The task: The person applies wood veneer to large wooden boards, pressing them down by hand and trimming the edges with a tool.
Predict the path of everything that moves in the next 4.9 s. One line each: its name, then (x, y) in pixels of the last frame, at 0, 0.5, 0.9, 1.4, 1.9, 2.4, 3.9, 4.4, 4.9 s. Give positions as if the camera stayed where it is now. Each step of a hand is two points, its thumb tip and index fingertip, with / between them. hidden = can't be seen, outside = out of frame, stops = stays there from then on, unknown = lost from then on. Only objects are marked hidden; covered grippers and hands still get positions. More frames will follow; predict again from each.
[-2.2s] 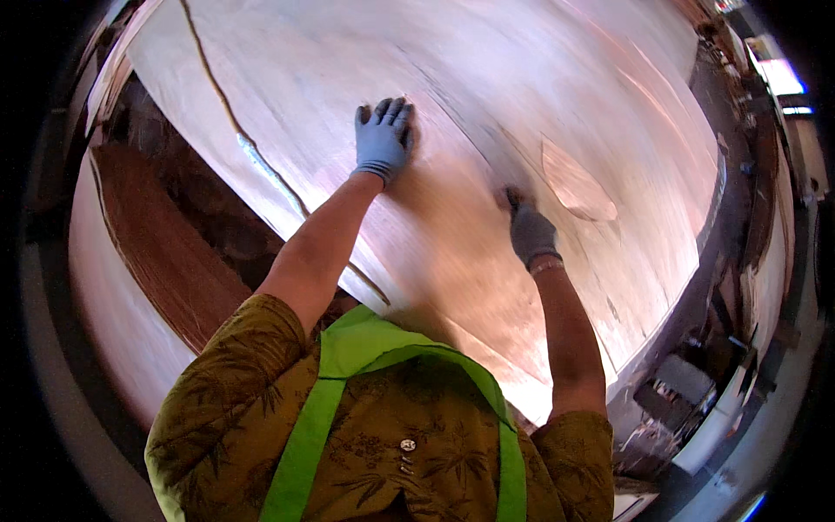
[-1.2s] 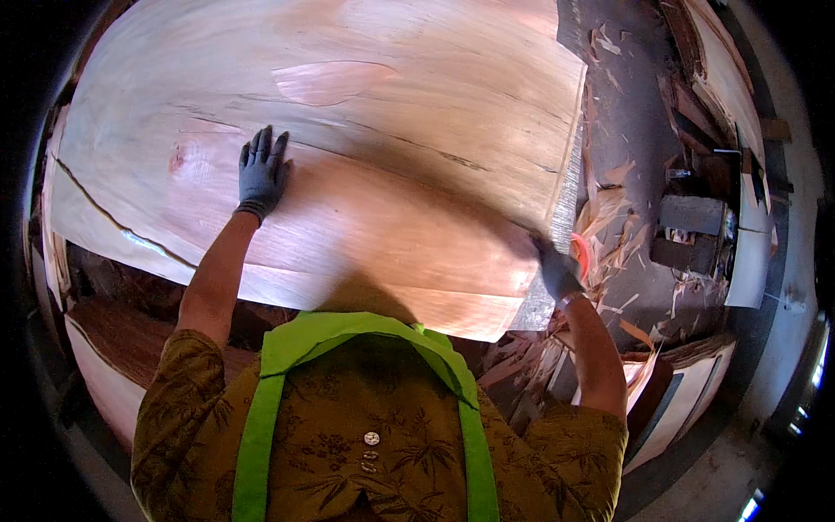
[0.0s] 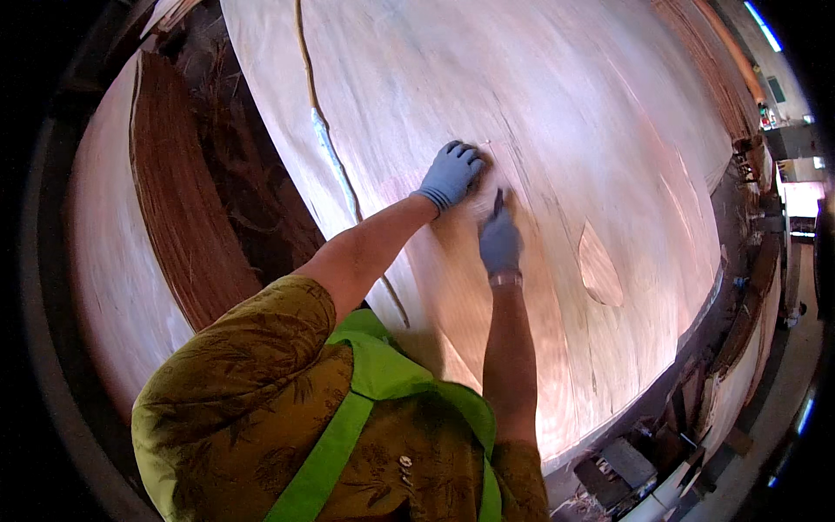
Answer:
black utility knife: (498, 202) (488, 153) (492, 252) (508, 308) (523, 366) (557, 457) (561, 371) stops
wide pinkish veneer sheet: (472, 281) (472, 281) (472, 281) (472, 281) (472, 281) (472, 281) (451, 297) (470, 208) outside
left hand: (473, 170)/(477, 160) (476, 172)/(482, 144) (476, 166)/(486, 141) (483, 236)/(507, 227) (518, 340)/(543, 330) (515, 334)/(540, 324) (429, 295)/(441, 291) (447, 141)/(461, 130) (277, 28)/(274, 27)
right hand: (492, 220)/(505, 199) (483, 170)/(491, 170) (497, 270)/(500, 263) (513, 328)/(514, 321) (527, 384)/(526, 378) (557, 464)/(563, 461) (545, 381)/(549, 382) stops

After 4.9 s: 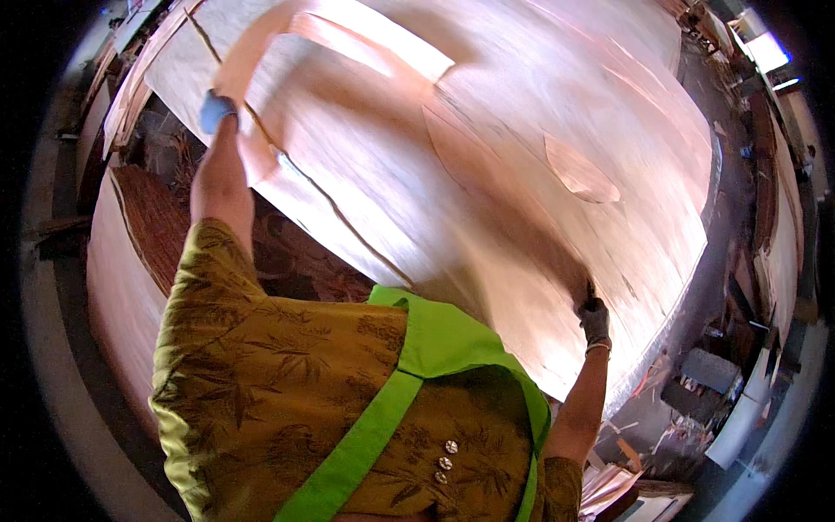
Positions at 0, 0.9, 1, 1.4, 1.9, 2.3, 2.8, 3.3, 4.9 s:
black utility knife: (591, 291) (586, 295) (582, 289) (579, 296) (556, 364) (604, 394) (638, 415) (658, 427) hidden
wide pinkish veneer sheet: (290, 18) (322, 29) stops
long thin veneer strip: hidden (513, 176) (517, 185) (590, 217) (570, 318) (631, 344) (642, 384) (637, 397) (655, 413)
left hand: (215, 96)/(213, 96) (464, 126)/(470, 122) (456, 122)/(460, 121) (521, 101)/(526, 99) (570, 286)/(568, 286) (591, 349)/(612, 340) (648, 414)/(655, 402) (649, 425)/(650, 418) (662, 351)/(663, 343)
right hand: (581, 305)/(584, 307) (577, 300)/(581, 301) (573, 295)/(579, 297) (579, 305)/(580, 304) (563, 325)/(592, 327) (594, 363)/(599, 360) (633, 430)/(639, 424) (650, 425)/(654, 422) (703, 407)/(710, 402)

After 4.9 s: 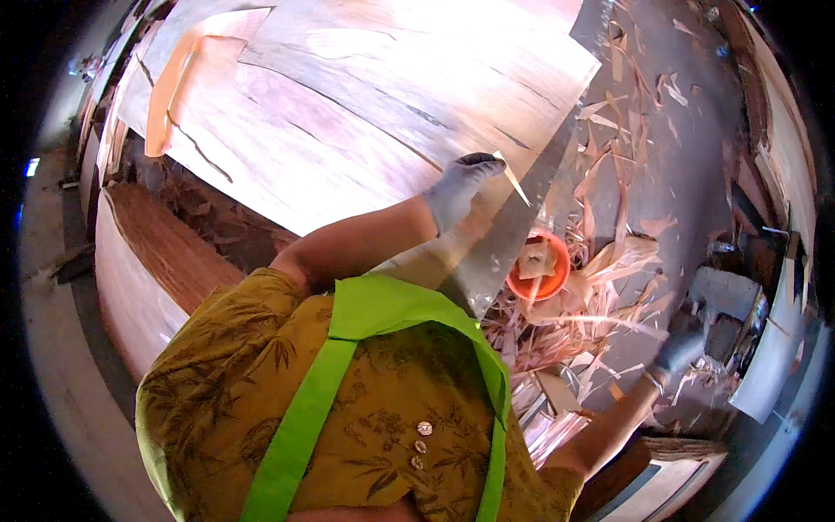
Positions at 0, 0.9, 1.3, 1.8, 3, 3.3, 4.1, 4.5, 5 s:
black utility knife: hidden (538, 185) (551, 227) (552, 146) (528, 254) (533, 303) (448, 394) (386, 414) (366, 468)
small veneer sliver: (513, 180) (510, 125) (519, 145) (522, 144) hidden hidden hidden hidden hidden
left hand: (499, 179)/(505, 171) (505, 138)/(509, 140) (507, 139)/(505, 136) (509, 131)/(509, 132) (485, 147)/(506, 141) (488, 147)/(508, 140) (509, 137)/(525, 135) (549, 150)/(554, 130) (482, 365)/(499, 369)
right hand: (683, 311)/(695, 302) (520, 188)/(516, 182) (532, 227)/(529, 224) (534, 158)/(540, 160) (522, 254)/(525, 259) (527, 295)/(527, 296) (444, 386)/(452, 388) (381, 413)/(391, 416) (361, 465)/(360, 472)

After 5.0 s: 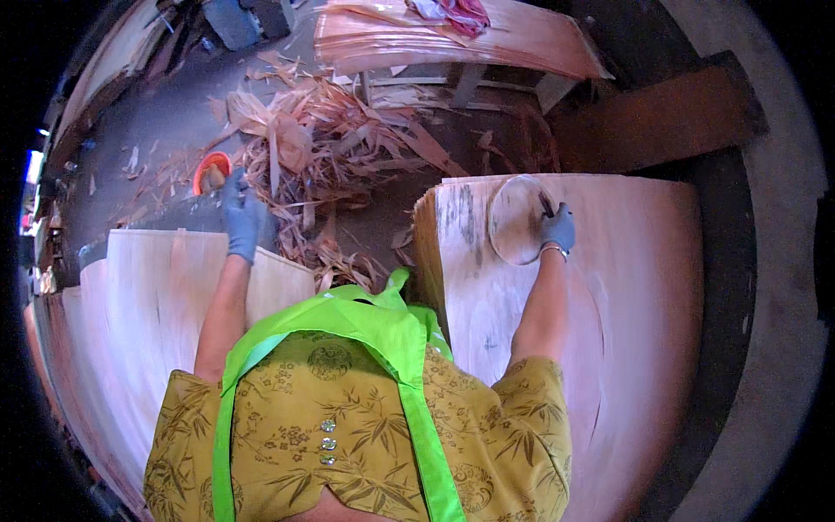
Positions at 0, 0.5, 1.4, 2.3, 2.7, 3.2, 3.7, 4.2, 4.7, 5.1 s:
black utility knife: (547, 206) (516, 200) (416, 183) (364, 184) (491, 130) (466, 109) (389, 194) (387, 192) (384, 229) (443, 225)
white tape roll: (521, 221) (485, 202) (341, 231) (309, 284) (359, 178) (337, 225) (269, 239) (307, 232) (309, 237) (360, 229)
left hand: (247, 190)/(240, 173) (373, 199)/(353, 149) (358, 170)/(365, 163) (341, 214)/(347, 205) (232, 143)/(233, 137) (286, 235)/(320, 187) (320, 214)/(321, 215) (305, 228)/(295, 227) (205, 175)/(207, 170) (125, 150)/(125, 151)
right hand: (546, 214)/(560, 209) (479, 201)/(473, 197) (397, 199)/(397, 187) (348, 225)/(342, 202) (440, 173)/(438, 143) (440, 128)/(421, 133) (386, 187)/(376, 181) (367, 213)/(354, 195) (370, 255)/(372, 253) (429, 238)/(424, 232)

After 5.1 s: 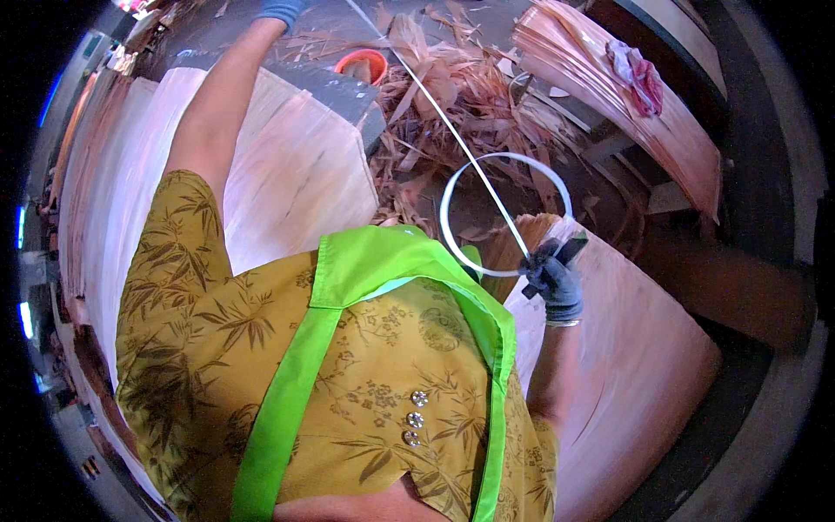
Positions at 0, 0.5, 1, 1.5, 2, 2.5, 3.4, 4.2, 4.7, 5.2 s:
black utility knife: (561, 257) (633, 266) (584, 262) (574, 277) (593, 229) (546, 140) outside outside outside outside
white tape roll: (506, 214) (591, 247) (548, 250) (530, 236) (541, 209) (487, 146) (500, 1) (590, 50) hidden hidden
long white tape strip: hidden hidden hidden hidden hidden hidden outside outside outside (382, 37)
left hand: outside (483, 96)/(507, 86) (505, 148)/(510, 147) outside (455, 64)/(474, 53) (473, 159)/(471, 166) outside outside outside (359, 99)/(357, 105)
right hand: (544, 259)/(541, 251) (620, 256)/(608, 251) (575, 262)/(563, 254) (562, 276)/(555, 273) (580, 215)/(569, 221) (525, 140)/(522, 148) outside (649, 55)/(652, 60) outside outside

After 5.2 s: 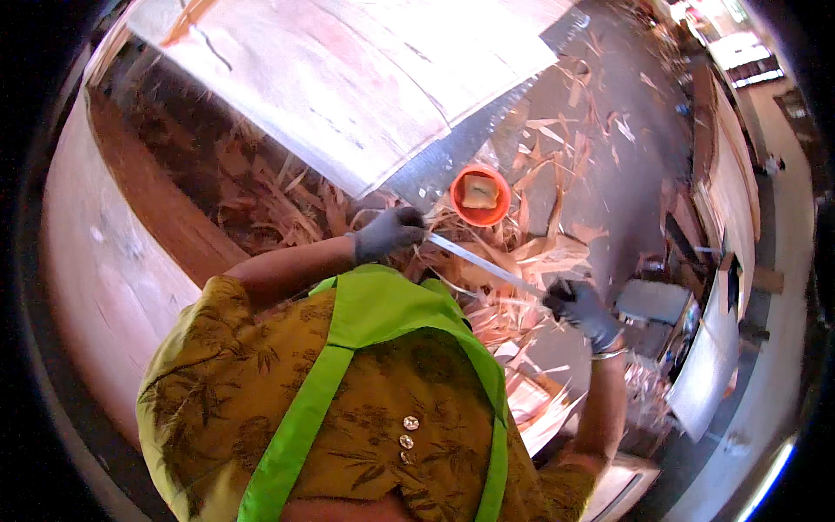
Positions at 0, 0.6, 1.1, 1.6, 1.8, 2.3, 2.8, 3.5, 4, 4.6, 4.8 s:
black utility knife: (560, 292) (644, 189) (494, 202) (498, 191) (497, 190) (502, 194) (526, 280) hidden hidden hidden hidden
long white tape strip: (485, 265) (576, 190) (476, 194) (375, 232) (300, 264) (243, 296) (488, 290) (491, 236) (405, 191) (382, 179) (386, 173)
left hand: (425, 236)/(423, 233) (473, 203)/(463, 199) (461, 192)/(450, 189) (245, 304)/(241, 302) (168, 363)/(163, 361) (117, 328)/(107, 313) (489, 263)/(498, 249) (489, 209)/(499, 201) (440, 130)/(456, 137) (449, 139)/(457, 144) (449, 131)/(458, 137)
right hand: (551, 301)/(552, 306) (662, 195)/(649, 184) (487, 193)/(481, 192) (491, 186)/(487, 188) (492, 185)/(488, 189) (504, 184)/(502, 189) (510, 278)/(503, 278) (498, 263)/(493, 258) (387, 290)/(387, 284) (338, 232)/(342, 229) (345, 215)/(345, 214)

